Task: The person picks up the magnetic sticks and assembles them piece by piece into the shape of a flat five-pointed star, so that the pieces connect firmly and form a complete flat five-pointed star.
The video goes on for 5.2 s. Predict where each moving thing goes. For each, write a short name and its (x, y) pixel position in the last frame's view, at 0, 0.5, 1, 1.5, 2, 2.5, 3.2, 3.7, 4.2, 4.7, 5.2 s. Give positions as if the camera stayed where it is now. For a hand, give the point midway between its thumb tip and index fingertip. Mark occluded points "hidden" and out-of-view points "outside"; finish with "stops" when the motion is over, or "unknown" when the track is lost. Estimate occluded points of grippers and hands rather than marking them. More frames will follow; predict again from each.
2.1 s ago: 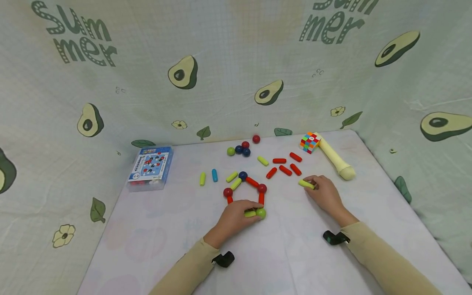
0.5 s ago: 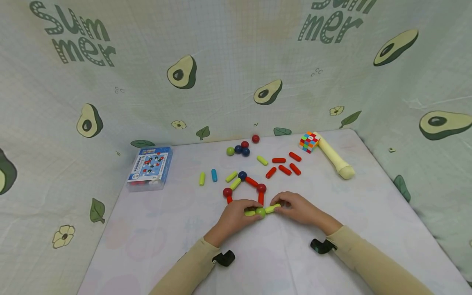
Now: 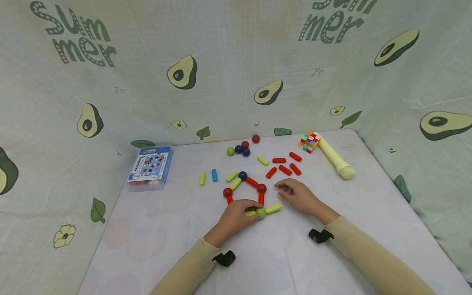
red magnetic stick: (271, 172) (271, 172) (273, 180) (276, 189) stops
right hand: (279, 192) (277, 177) (275, 183) (279, 193) (277, 196) (277, 196) (277, 196) (277, 195) (270, 174) (256, 156) (247, 154)

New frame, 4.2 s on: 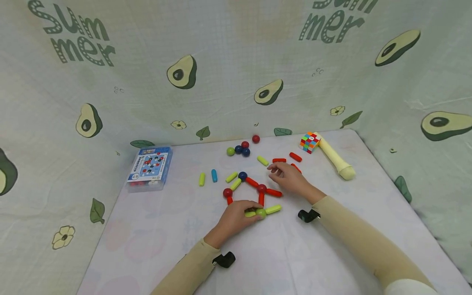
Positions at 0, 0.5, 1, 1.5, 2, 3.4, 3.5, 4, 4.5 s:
dark blue magnetic ball: (246, 152) (246, 152) (246, 152) (247, 153) (254, 163) (286, 188) (288, 191) (287, 194) (285, 197)
left hand: (264, 216) (264, 216) (264, 216) (264, 216) (264, 216) (265, 216) (265, 215) (265, 215) (274, 211)
right hand: (270, 174) (256, 156) (247, 154) (246, 156) (253, 165) (287, 191) (289, 194) (288, 197) (286, 201)

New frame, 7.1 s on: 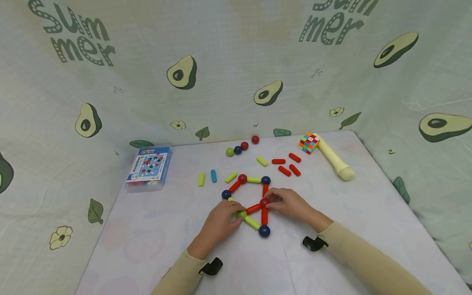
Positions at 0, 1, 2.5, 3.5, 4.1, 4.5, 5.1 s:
red magnetic stick: (285, 170) (285, 171) (276, 187) stops
red magnetic stick: (295, 170) (295, 170) (295, 170) (295, 170) (295, 169) (292, 173) (290, 184)
left hand: (246, 218) (267, 206) stops
right hand: (267, 206) (287, 181) (279, 189) (290, 181) (297, 170) (297, 176) (294, 187)

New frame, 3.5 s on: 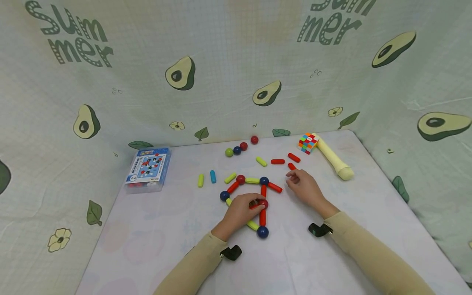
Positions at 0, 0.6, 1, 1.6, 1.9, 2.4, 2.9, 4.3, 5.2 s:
red magnetic stick: (292, 167) (294, 169) (291, 173) (289, 184) (285, 190) (277, 202) stops
right hand: (290, 181) (296, 170) (296, 176) (293, 187) (290, 194) (282, 205) (281, 204) (273, 160) (260, 141)

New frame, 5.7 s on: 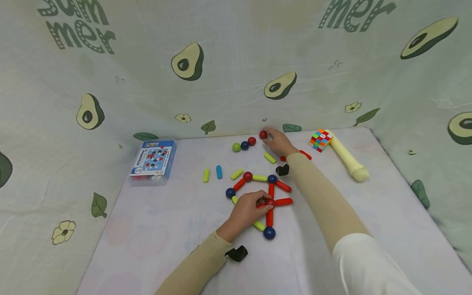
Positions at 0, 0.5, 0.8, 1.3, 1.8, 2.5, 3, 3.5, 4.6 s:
red magnetic ball: (263, 135) (264, 139) (265, 143) (271, 146) (284, 161) (298, 186) (297, 194) stops
left hand: (274, 206) (274, 206) (274, 206) (275, 207) (275, 207) (275, 207) (275, 207) (275, 207) (286, 205)
right hand: (265, 135) (265, 139) (266, 142) (272, 147) (284, 162) (298, 187) (297, 196) (291, 191) (297, 197)

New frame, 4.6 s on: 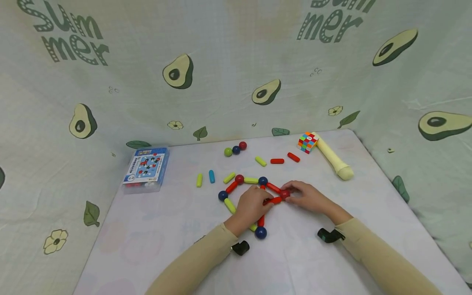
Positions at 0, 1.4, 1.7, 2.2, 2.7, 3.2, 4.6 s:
lime green magnetic stick: (252, 227) (251, 227) (254, 230) hidden hidden hidden (224, 202)
red magnetic stick: (261, 220) (261, 219) (264, 223) hidden hidden hidden (230, 212)
dark blue magnetic ball: (260, 233) (259, 234) (262, 238) (243, 232) hidden hidden (219, 215)
red magnetic stick: (274, 188) (274, 190) (279, 194) (281, 203) (272, 214) (267, 215) (267, 217)
red magnetic stick: (274, 201) (273, 201) (278, 205) (273, 212) (260, 217) (254, 219) (257, 222)
red magnetic ball: (285, 194) (286, 198) (290, 202) (287, 216) (271, 228) (264, 229) (264, 230)
left hand: (275, 205) (264, 208) (269, 212) (263, 210) (253, 209) (248, 209) (275, 204)
right hand: (286, 196) (275, 185) (270, 185) (278, 192) (277, 202) (273, 205) (298, 164)

